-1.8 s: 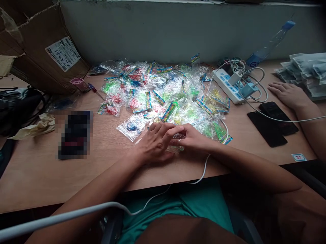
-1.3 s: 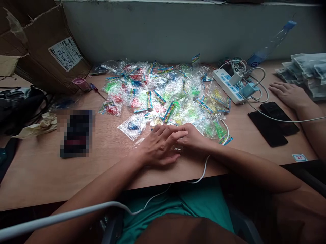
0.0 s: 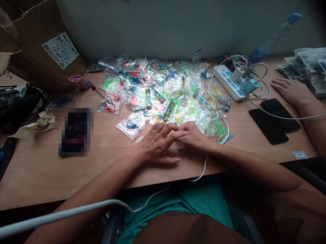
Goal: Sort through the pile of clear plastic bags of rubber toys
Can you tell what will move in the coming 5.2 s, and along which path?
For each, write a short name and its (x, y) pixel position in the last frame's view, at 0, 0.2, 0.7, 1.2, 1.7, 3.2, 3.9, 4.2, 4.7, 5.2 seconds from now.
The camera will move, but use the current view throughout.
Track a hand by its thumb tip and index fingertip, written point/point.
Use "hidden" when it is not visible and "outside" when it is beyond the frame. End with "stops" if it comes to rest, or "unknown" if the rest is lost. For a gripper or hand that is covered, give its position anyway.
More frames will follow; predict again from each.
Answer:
clear bag with yellow rubber toy: (177, 144) (177, 142) (173, 134) (172, 129) (171, 128) (178, 144) (176, 140) (175, 139) stops
left hand: (179, 156)/(184, 134) (173, 147)/(183, 133) (167, 141)/(175, 120) (168, 137)/(173, 117) (168, 135)/(169, 114) (178, 146)/(186, 128) (178, 149)/(189, 133) (175, 145)/(187, 130) (169, 141)/(178, 122) (171, 145)/(179, 124)
right hand: (171, 138)/(185, 140) (172, 139)/(185, 141) (171, 131)/(179, 134) (174, 125)/(179, 125) (175, 123)/(179, 127) (168, 139)/(169, 140) (169, 139)/(165, 139) (168, 137)/(164, 136) (168, 132)/(164, 133) (168, 135)/(164, 133)

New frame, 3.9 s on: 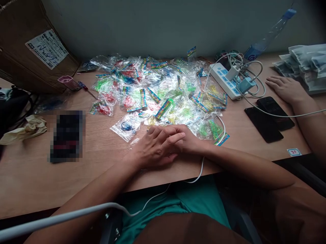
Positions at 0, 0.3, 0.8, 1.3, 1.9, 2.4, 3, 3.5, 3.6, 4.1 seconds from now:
clear bag with yellow rubber toy: (172, 143) (171, 141) (170, 139) (171, 140) (173, 145) (172, 142) (170, 141) (164, 132) stops
left hand: (175, 151)/(185, 135) (171, 147)/(183, 133) (165, 143)/(173, 124) (168, 147)/(174, 126) (174, 152)/(180, 131) (171, 149)/(174, 126) (173, 150)/(174, 125) (166, 137)/(157, 113) (165, 135)/(155, 112) (161, 132)/(152, 111)
right hand: (165, 141)/(161, 141) (164, 140)/(160, 139) (164, 134)/(160, 135) (164, 138)/(160, 135) (162, 143)/(165, 140) (165, 142)/(162, 138) (163, 142)/(166, 137) (168, 127)/(173, 128) (168, 127)/(172, 127) (169, 125)/(168, 126)

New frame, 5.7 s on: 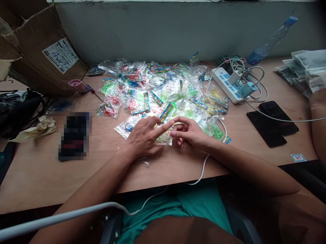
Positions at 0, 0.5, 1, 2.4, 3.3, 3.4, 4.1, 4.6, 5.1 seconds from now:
empty clear plastic bag: (149, 160) (159, 155) stops
left hand: (161, 142)/(172, 122) (167, 156)/(172, 120) (173, 154)/(179, 131) (168, 135)/(172, 119) (166, 132)/(170, 117) (165, 132)/(169, 117) (164, 133)/(171, 122) (164, 129)/(162, 122) (160, 128)/(163, 131)
right hand: (170, 134)/(170, 125) (175, 126)/(179, 123) (178, 126)/(172, 125) (178, 123)/(174, 117) (178, 120)/(177, 116) (178, 120)/(177, 115) (175, 126)/(175, 114) (173, 129)/(172, 127) (176, 128)/(172, 130)

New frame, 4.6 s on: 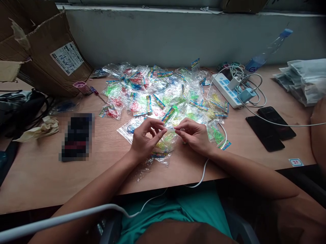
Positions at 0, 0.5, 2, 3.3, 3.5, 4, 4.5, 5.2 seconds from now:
empty clear plastic bag: (161, 159) (161, 159) (161, 159) (161, 153) (152, 150) (154, 158) stops
yellow stretchy rubber toy: hidden hidden hidden hidden hidden hidden (160, 125) (156, 119)
left hand: (167, 132)/(165, 124) (163, 131)/(166, 133) (129, 116)/(136, 116) (172, 179)/(176, 159) (168, 175)/(166, 161) (160, 135)/(164, 136) (157, 127)/(158, 119) (151, 123)/(153, 117)
right hand: (176, 132)/(174, 130) (178, 131)/(174, 133) (183, 128)/(178, 127) (230, 138)/(230, 133) (230, 139)/(227, 134) (234, 137)/(235, 131) (168, 137)/(163, 126) (158, 137)/(156, 123)

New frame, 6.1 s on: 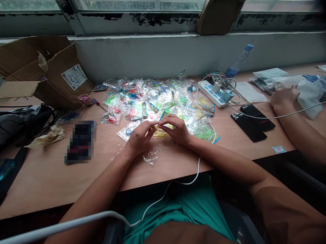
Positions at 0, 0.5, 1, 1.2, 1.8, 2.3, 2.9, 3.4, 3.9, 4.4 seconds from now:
yellow stretchy rubber toy: (157, 126) (159, 122) (163, 119) (163, 120) (157, 127) (158, 128) (155, 123) (156, 120) (154, 127) (157, 127)
left hand: (155, 129)/(160, 124) (152, 126)/(155, 125) (153, 127)/(156, 126) (154, 127)/(155, 127) (154, 129)/(153, 130) (155, 130)/(156, 130) (147, 125)/(149, 124) (139, 124)/(146, 119) (150, 127)/(151, 123) (152, 129)/(156, 127)
right hand: (158, 127)/(158, 128) (168, 117)/(164, 117) (173, 114)/(172, 110) (172, 115)/(171, 112) (160, 130)/(155, 126) (159, 130)/(155, 127) (162, 124)/(158, 124) (164, 122)/(159, 121) (159, 131)/(158, 131) (159, 130)/(164, 135)

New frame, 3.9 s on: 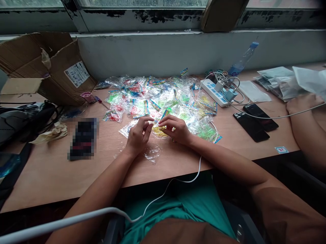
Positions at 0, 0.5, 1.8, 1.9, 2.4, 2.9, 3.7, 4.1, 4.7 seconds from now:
yellow stretchy rubber toy: (156, 125) (159, 125) (155, 126) (155, 126) (162, 128) (165, 125) (164, 125) (160, 122) (163, 123)
left hand: (152, 125)/(153, 121) (154, 127)/(158, 125) (148, 123)/(150, 128) (148, 123)/(149, 130) (159, 130)/(155, 131) (156, 129)/(155, 130) (149, 128)/(147, 130) (150, 125)/(148, 126) (152, 125)/(151, 126)
right hand: (161, 129)/(159, 129) (161, 128)/(166, 133) (164, 129)/(159, 125) (163, 129)/(157, 127) (166, 129)/(162, 130) (169, 127)/(169, 127) (173, 123)/(168, 125) (173, 123)/(164, 119) (177, 121)/(173, 124)

